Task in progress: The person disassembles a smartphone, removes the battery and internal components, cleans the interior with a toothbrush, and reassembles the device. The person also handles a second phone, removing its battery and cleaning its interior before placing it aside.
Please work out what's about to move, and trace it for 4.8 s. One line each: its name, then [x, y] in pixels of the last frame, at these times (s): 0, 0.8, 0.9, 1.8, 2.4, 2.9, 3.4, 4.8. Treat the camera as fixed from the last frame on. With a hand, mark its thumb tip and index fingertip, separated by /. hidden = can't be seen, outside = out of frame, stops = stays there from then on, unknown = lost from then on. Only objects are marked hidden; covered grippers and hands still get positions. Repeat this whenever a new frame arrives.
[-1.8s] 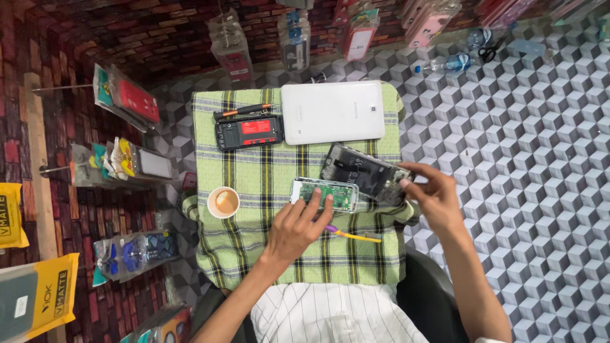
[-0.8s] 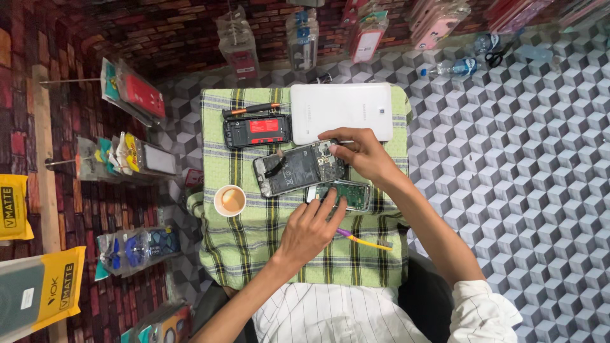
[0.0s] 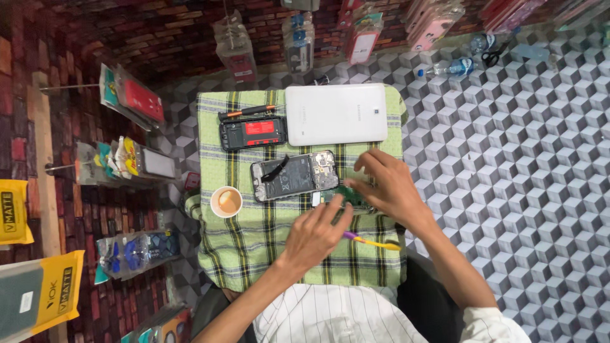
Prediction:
opened grey smartphone chassis: [295, 175] [298, 171] [299, 171] [312, 180] [312, 188] [326, 188] stops
small white keypad phone housing: [343, 197] [381, 194] [391, 188] [344, 162] [326, 173] [325, 183] [326, 183] [331, 180]
green circuit board: [345, 196] [379, 194] [389, 188] [342, 163] [324, 173] [324, 183] [324, 184] [328, 180]
yellow and purple toothbrush: [356, 237] [319, 200] [319, 201] [338, 215] [316, 212] [319, 216] [321, 223] [377, 184]
left hand: [340, 224]/[346, 204] [314, 190]/[276, 152] [312, 192]/[289, 164] [323, 198]/[318, 179] [311, 203]/[281, 163] [312, 209]/[299, 174] [313, 212]/[304, 180] [318, 192]/[313, 169]
right hand: [347, 184]/[358, 167] [391, 214]/[391, 180] [403, 207]/[405, 174] [359, 181]/[357, 147] [338, 188]/[334, 154] [341, 201]/[336, 162] [341, 199]/[338, 179] [379, 186]/[376, 183]

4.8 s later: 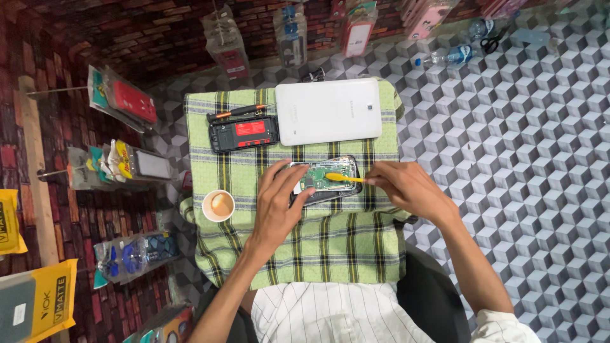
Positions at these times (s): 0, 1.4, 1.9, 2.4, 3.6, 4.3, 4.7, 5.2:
yellow and purple toothbrush: [369, 180] [360, 174] [366, 182] [358, 186] [335, 186] [318, 154] stops
right hand: [373, 181]/[370, 178] [363, 174]/[373, 179] [374, 180]/[381, 184] [361, 186]/[372, 189] [338, 183]/[349, 184] [330, 156]/[323, 148] [328, 185]/[325, 167] [331, 190]/[326, 173]

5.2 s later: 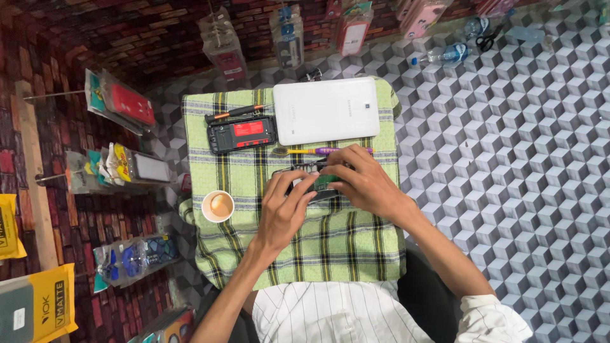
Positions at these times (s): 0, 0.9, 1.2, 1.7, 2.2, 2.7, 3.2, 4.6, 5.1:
green circuit board: [322, 181] [319, 183] [338, 162] [328, 173] [324, 184] [315, 184] [307, 191] [317, 183] [319, 189]
left hand: [312, 194]/[315, 174] [310, 188]/[311, 180] [312, 189]/[305, 166] [321, 199]/[308, 175] [311, 195]/[308, 186] [307, 193]/[305, 185] [307, 192]/[305, 181] [307, 202]/[310, 162] [310, 190]/[307, 165]
right hand: [331, 189]/[326, 172] [334, 184]/[330, 179] [345, 166]/[345, 157] [335, 179]/[338, 168] [326, 188]/[326, 169] [329, 187]/[321, 172] [325, 191]/[317, 178] [338, 189]/[330, 169] [332, 188]/[330, 171]

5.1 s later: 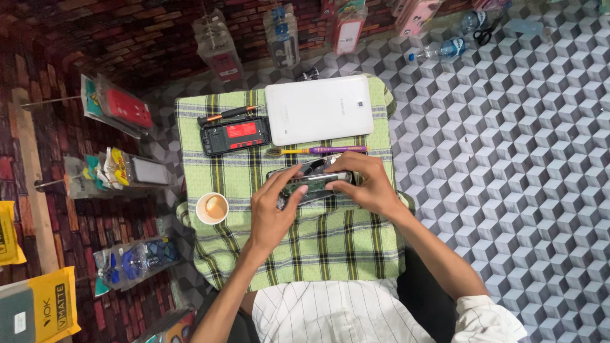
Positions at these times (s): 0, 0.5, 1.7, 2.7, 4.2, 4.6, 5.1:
small white keypad phone housing: [317, 185] [314, 185] [317, 178] [306, 179] hidden hidden [317, 173]
green circuit board: [315, 188] [311, 185] [314, 179] [303, 178] hidden hidden [316, 174]
black phone with red battery: [235, 134] [235, 134] [235, 134] [236, 135] [286, 134] [285, 138] [290, 139]
left hand: [306, 189]/[302, 164] [304, 186]/[300, 171] [299, 183]/[294, 170] [296, 182]/[286, 167] [256, 122]/[287, 95] [247, 128]/[276, 92] [246, 124]/[284, 92]
right hand: [328, 187]/[326, 170] [331, 176]/[325, 168] [330, 177]/[335, 165] [264, 147]/[260, 125] [291, 165]/[292, 121] [290, 168]/[293, 132] [314, 168]/[314, 120]

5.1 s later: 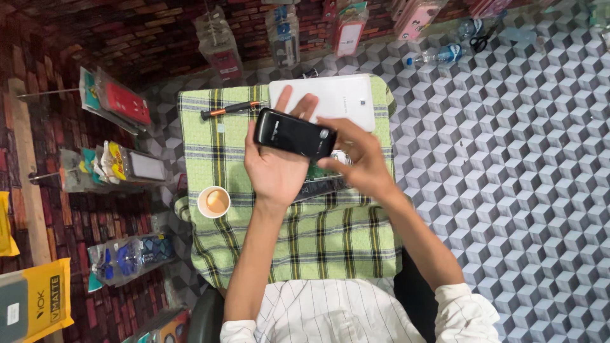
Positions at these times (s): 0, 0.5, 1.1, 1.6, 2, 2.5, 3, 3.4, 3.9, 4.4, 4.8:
black phone with red battery: [295, 135] [319, 152] [294, 134] [292, 132] [306, 132] [303, 134] [302, 136] stops
black phone back cover: [295, 134] [318, 152] [294, 133] [294, 130] [308, 130] [305, 133] [302, 135] stops
left hand: [251, 121]/[288, 90] [299, 133]/[333, 124] [267, 122]/[288, 90] [296, 129]/[279, 95] [316, 145]/[288, 95] [311, 150]/[288, 102] [313, 150]/[289, 107] [312, 151]/[294, 106] [308, 154]/[294, 110] [309, 151]/[294, 114] [306, 151]/[285, 110]
right hand: [316, 166]/[317, 118] [325, 126]/[319, 110] [297, 160]/[294, 124] [309, 153]/[304, 128] [322, 147]/[314, 123] [320, 155]/[310, 130] [317, 158]/[308, 130] [326, 159]/[315, 130] [330, 164]/[315, 131] [331, 166]/[318, 135] [326, 163]/[322, 141]

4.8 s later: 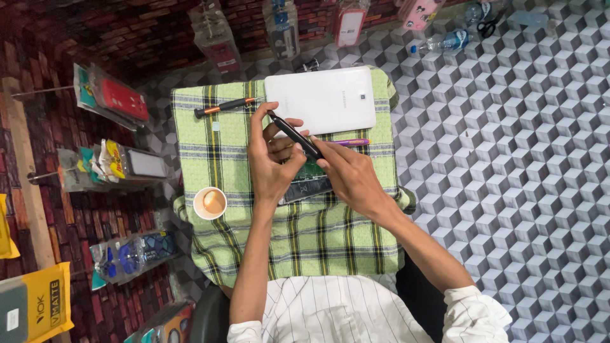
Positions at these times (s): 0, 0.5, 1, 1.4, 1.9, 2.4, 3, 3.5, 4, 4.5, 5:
black phone with red battery: [294, 136] [295, 135] [297, 135] [297, 137] [293, 138] [289, 136] [298, 135] [300, 130] [302, 124] [299, 132] [287, 139]
black phone back cover: [295, 135] [297, 134] [298, 134] [298, 136] [294, 137] [289, 136] [295, 135] [296, 132] [299, 125] [297, 132] [311, 119]
left hand: [298, 148]/[275, 106] [311, 157]/[275, 102] [315, 157]/[274, 103] [318, 154]/[280, 104] [308, 152]/[276, 109] [301, 151]/[269, 104] [306, 154]/[295, 116] [312, 156]/[313, 129] [304, 146]/[313, 124] [311, 147]/[309, 125] [299, 140]/[307, 140]
right hand: [319, 160]/[315, 137] [320, 162]/[312, 135] [325, 162]/[317, 138] [328, 161]/[321, 139] [327, 161]/[321, 142] [318, 158]/[318, 140] [314, 162]/[319, 137] [315, 159]/[322, 139] [311, 158]/[321, 134] [323, 163]/[320, 138] [345, 141]/[337, 122]

